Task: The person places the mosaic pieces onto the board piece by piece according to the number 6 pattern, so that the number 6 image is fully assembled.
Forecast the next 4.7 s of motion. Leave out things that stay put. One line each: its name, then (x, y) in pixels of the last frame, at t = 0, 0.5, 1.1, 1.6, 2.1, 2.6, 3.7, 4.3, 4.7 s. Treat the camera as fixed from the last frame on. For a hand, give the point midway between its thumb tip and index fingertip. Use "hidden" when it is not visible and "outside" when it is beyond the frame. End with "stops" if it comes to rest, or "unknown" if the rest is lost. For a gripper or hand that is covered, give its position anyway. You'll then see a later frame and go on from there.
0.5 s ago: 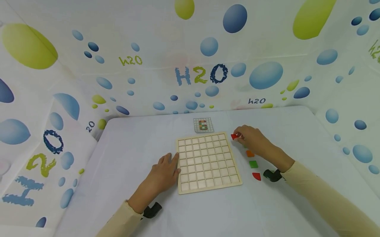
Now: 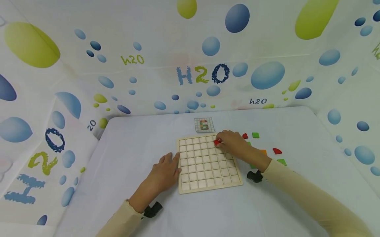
green square tile: (256, 135) (256, 135) (256, 135) (256, 135) (256, 135) (256, 134) (252, 135) (232, 133) (216, 137)
right hand: (212, 144) (206, 145) (205, 146) (210, 141) (240, 132) (250, 136) (248, 135) (228, 135) (212, 139)

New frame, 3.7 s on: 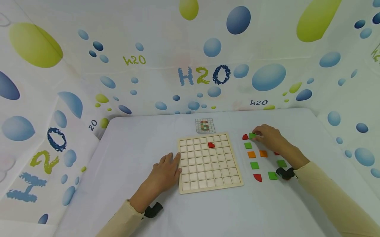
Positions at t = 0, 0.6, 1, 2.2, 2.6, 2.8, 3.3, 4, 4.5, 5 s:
green square tile: (252, 136) (232, 134) (216, 138) (205, 145) stops
right hand: (248, 136) (229, 136) (213, 140) (201, 148) (200, 147) (200, 147) (212, 139) (240, 135) stops

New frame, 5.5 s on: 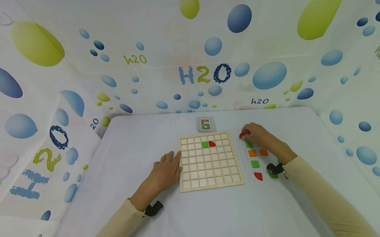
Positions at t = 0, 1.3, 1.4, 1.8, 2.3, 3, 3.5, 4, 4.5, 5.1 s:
red quarter-circle tile: (242, 135) (205, 140) (203, 141) (198, 145) stops
right hand: (238, 135) (200, 142) (198, 143) (193, 146) (194, 147) (194, 147) (195, 147) (208, 142) (229, 139) (244, 144)

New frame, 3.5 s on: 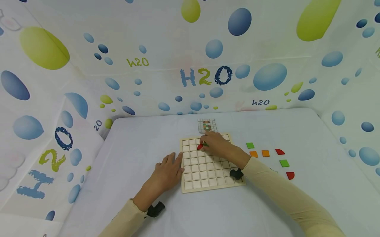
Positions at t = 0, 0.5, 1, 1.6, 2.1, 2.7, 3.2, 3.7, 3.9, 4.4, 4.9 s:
green square tile: (250, 145) (250, 145) (250, 145) (250, 145) (251, 145) (250, 144) (243, 142) (231, 144) (224, 145) (209, 148) (203, 152)
right hand: (196, 148) (209, 143) (230, 140) (246, 145) (247, 146) (247, 145) (240, 143) (228, 145) (221, 146) (206, 149) (199, 153)

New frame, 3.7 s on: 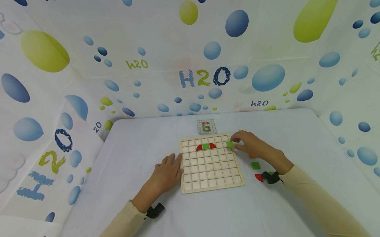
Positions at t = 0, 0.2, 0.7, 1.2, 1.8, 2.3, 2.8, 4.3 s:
green square tile: (230, 144) (223, 146) (208, 148) (203, 152) (201, 154) stops
right hand: (227, 145) (220, 147) (205, 149) (199, 153) (197, 155) (196, 155) (196, 155) (248, 155)

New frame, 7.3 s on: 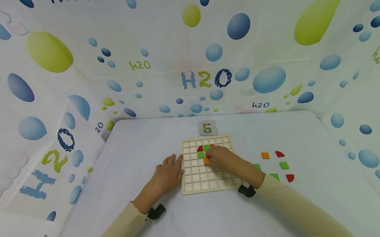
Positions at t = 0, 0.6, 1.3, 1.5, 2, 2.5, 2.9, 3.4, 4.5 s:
right hand: (202, 162) (199, 165) (198, 164) (198, 164) (197, 163) (197, 163) (200, 162) (218, 149) (260, 156)

